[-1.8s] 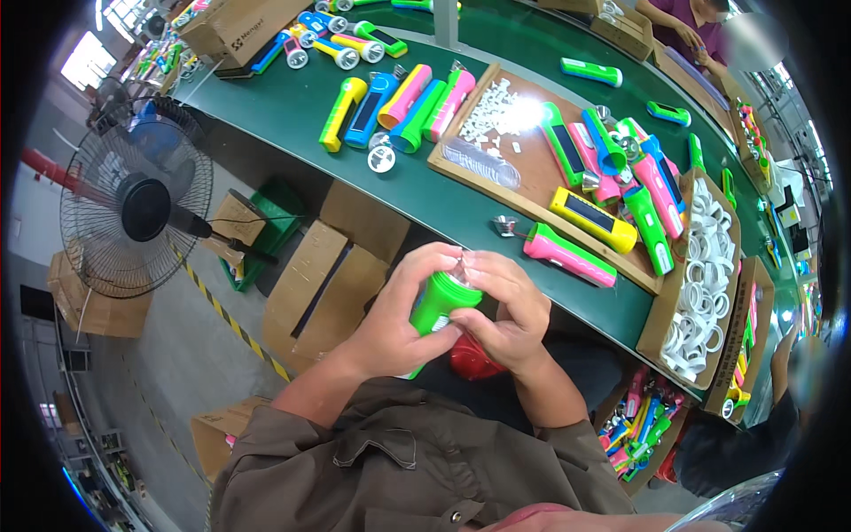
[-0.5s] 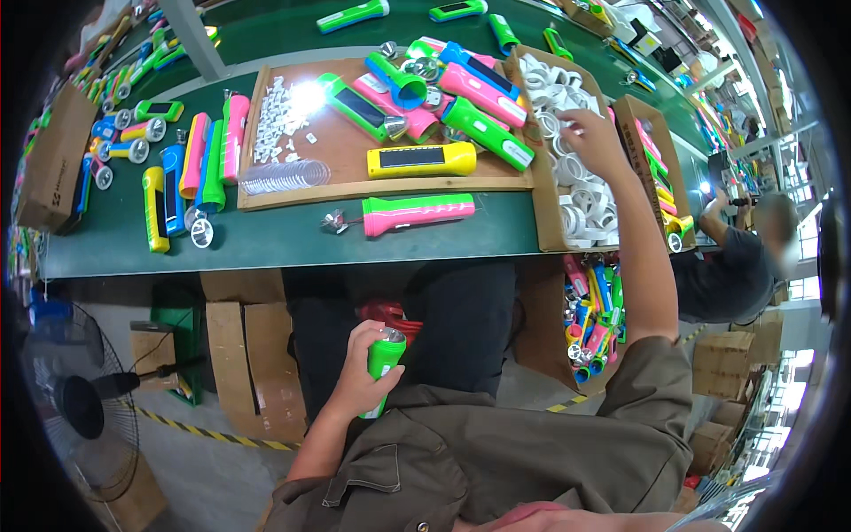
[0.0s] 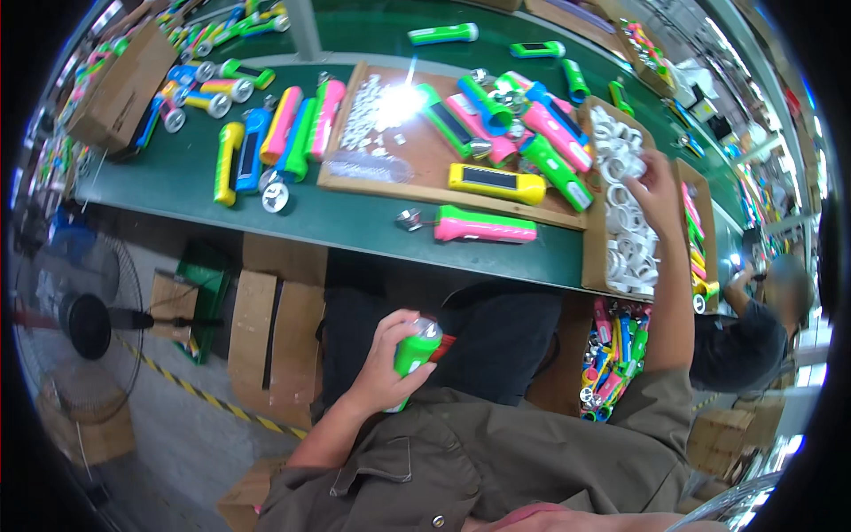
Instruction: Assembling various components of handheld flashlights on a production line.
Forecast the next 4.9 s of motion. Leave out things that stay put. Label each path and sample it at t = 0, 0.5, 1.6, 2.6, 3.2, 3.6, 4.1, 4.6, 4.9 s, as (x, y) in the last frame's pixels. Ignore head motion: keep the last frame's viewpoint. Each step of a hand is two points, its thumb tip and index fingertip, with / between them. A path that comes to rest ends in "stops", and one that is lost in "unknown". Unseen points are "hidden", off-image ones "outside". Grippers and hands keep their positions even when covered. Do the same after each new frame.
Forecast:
green and blue flashlight: (412, 359) (476, 320) (496, 307) (493, 297) (495, 312) (493, 302) (486, 348) (498, 290) (505, 298)
white plastic ring: (636, 168) (499, 281) (532, 271) (535, 322) (509, 307) (520, 283) (520, 314) (510, 278) (523, 295)
left hand: (428, 368)/(416, 329) (495, 334)/(491, 288) (519, 331)/(497, 269) (524, 320)/(494, 265) (523, 320)/(498, 264) (532, 322)/(514, 261) (534, 336)/(534, 293) (531, 303)/(508, 259) (538, 310)/(506, 244)
right hand: (626, 180)/(635, 156) (495, 312)/(490, 256) (575, 303)/(525, 215) (526, 372)/(537, 282) (504, 336)/(480, 267) (495, 315)/(488, 246) (554, 348)/(483, 272) (545, 299)/(481, 244) (521, 284)/(453, 257)

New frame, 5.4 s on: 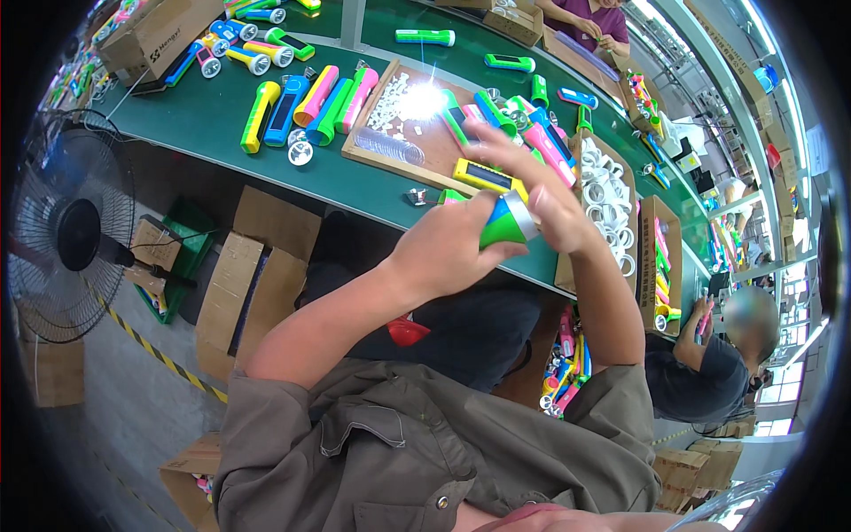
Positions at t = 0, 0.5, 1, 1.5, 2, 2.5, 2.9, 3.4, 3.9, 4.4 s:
green and blue flashlight: (500, 222) (500, 222) (513, 234) (524, 228) (535, 225) (521, 217) (516, 242) (454, 355) (381, 310) (423, 33)
white plastic ring: (523, 214) (514, 216) (520, 232) (533, 229) (541, 224) (529, 214) (528, 240) (480, 339) (418, 300) (447, 29)
left hand: (518, 253)/(500, 202) (516, 249)/(503, 189) (521, 255)/(524, 218) (528, 241)/(529, 197) (531, 241)/(524, 193) (527, 245)/(525, 206) (512, 269)/(515, 237) (453, 385)/(451, 373) (366, 342)/(368, 309) (402, 71)/(398, 46)
right hand: (534, 174)/(466, 156) (583, 189)/(504, 133) (481, 284)/(485, 192) (479, 253)/(490, 177) (561, 238)/(504, 150) (528, 212)/(483, 180) (508, 267)/(492, 209) (467, 337)/(460, 337) (422, 274)/(401, 273) (385, 308)/(384, 300)

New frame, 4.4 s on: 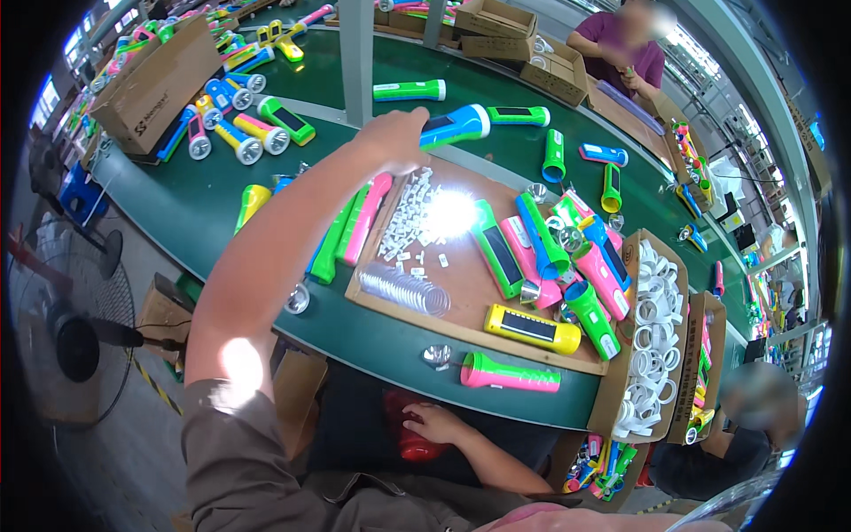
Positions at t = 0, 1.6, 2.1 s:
green and blue flashlight: (445, 129) (391, 144) (391, 144)
white plastic ring: (480, 121) (429, 134) (429, 134)
left hand: (422, 168)/(417, 129) (354, 441)/(357, 436) (355, 439)/(358, 434)

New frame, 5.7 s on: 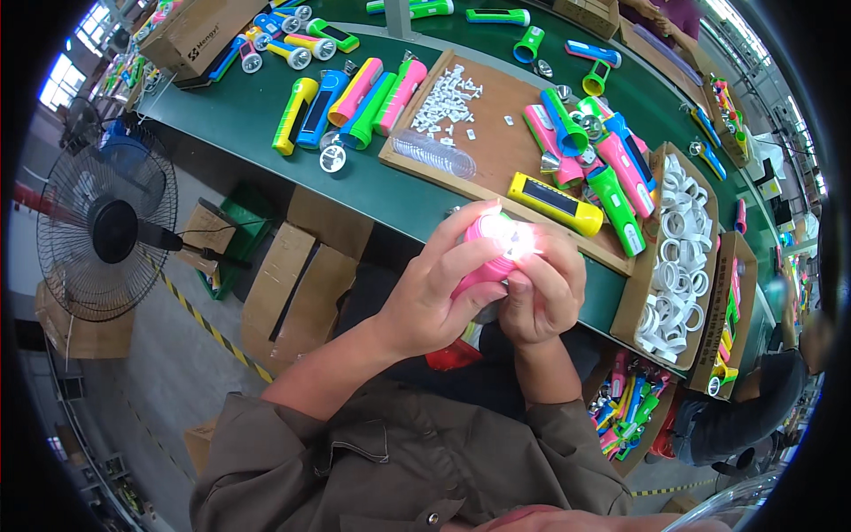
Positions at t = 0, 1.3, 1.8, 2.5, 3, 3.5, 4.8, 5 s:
pink and green flashlight: (481, 263) (414, 388) (397, 383) (389, 337) (406, 310) (396, 298) (353, 295) (353, 303)
clear plastic lens: hidden hidden (477, 158) (485, 176) (521, 200) (413, 246) (374, 245) (372, 253)
left hand: (503, 295)/(500, 241) (433, 393)/(431, 345) (415, 386)/(405, 342) (400, 338)/(391, 287) (420, 315)/(421, 260) (411, 298)/(391, 245) (367, 295)/(359, 241) (374, 306)/(358, 246)
right hand: (496, 271)/(518, 254) (441, 357)/(442, 347) (468, 165)/(476, 154) (514, 165)/(502, 154) (510, 198)/(504, 189) (427, 263)/(423, 249) (389, 290)/(391, 264) (382, 292)/(382, 265)

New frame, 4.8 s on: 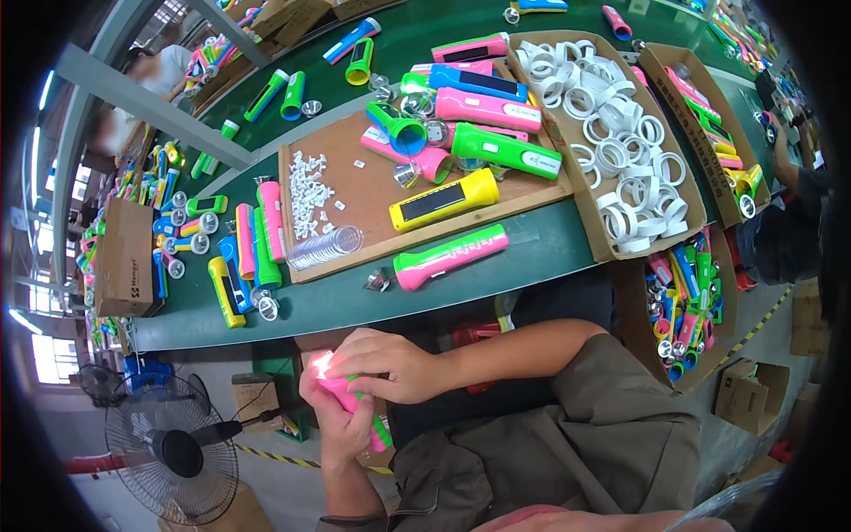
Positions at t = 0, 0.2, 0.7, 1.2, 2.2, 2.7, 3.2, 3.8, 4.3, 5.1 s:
pink and green flashlight: (350, 399) (356, 404) (361, 371) (366, 359) (415, 403) (409, 417) (405, 376) (378, 384) (392, 370) (412, 397)
clear plastic lens: (323, 363) (330, 367) (346, 331) (351, 323) (411, 368) (405, 384) (396, 337) (380, 357) (398, 337) (415, 301)
white plastic ring: hidden hidden hidden hidden hidden (573, 94) (390, 334) (378, 358) (377, 363) (391, 333)
left hand: (359, 392)/(315, 365) (369, 397)/(322, 366) (392, 368)/(324, 335) (397, 361)/(332, 333) (432, 403)/(391, 376) (429, 415)/(386, 394) (441, 372)/(364, 369) (428, 370)/(346, 385) (454, 369)/(388, 318) (444, 372)/(445, 333)
right hand: (352, 391)/(334, 376) (353, 392)/(335, 376) (371, 365)/(352, 339) (376, 353)/(359, 327) (587, 82)/(593, 79) (564, 99)/(564, 89) (410, 347)/(354, 305) (399, 384)/(327, 353) (380, 392)/(330, 342) (402, 361)/(352, 317)

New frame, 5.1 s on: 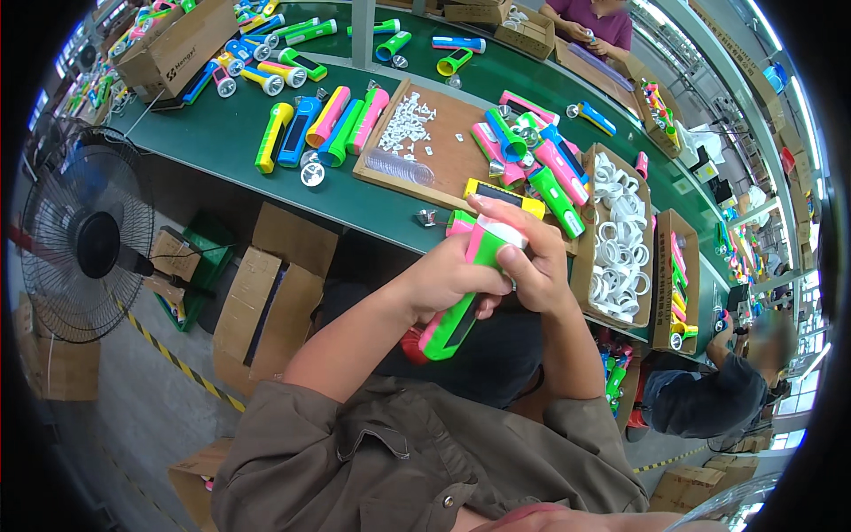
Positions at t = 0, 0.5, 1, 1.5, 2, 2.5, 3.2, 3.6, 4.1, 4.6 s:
pink and green flashlight: (465, 293) (498, 243) (493, 224) (492, 219) (498, 228) (437, 336) (406, 313) (419, 299) (401, 342) (431, 291)
clear plastic lens: (514, 229) (518, 225) (519, 218) (519, 211) (520, 205) (460, 321) (440, 304) (458, 288) (437, 341) (470, 287)
white plastic ring: (504, 233) (515, 229) (512, 214) (520, 208) (517, 206) (458, 323) (435, 307) (453, 290) (435, 342) (466, 289)
left hand: (506, 282)/(513, 261) (499, 259)/(490, 217) (486, 241)/(470, 211) (485, 236)/(477, 205) (504, 252)/(496, 225) (447, 348)/(431, 325) (414, 323)/(413, 291) (427, 308)/(422, 272) (405, 354)/(409, 332) (429, 300)/(422, 265)
right hand: (493, 256)/(482, 208) (509, 214)/(485, 193) (511, 165)/(458, 167) (520, 146)/(463, 166) (489, 201)/(463, 200) (441, 319)/(443, 311) (432, 310)/(392, 290) (458, 286)/(424, 276) (444, 343)/(398, 338) (471, 275)/(442, 263)

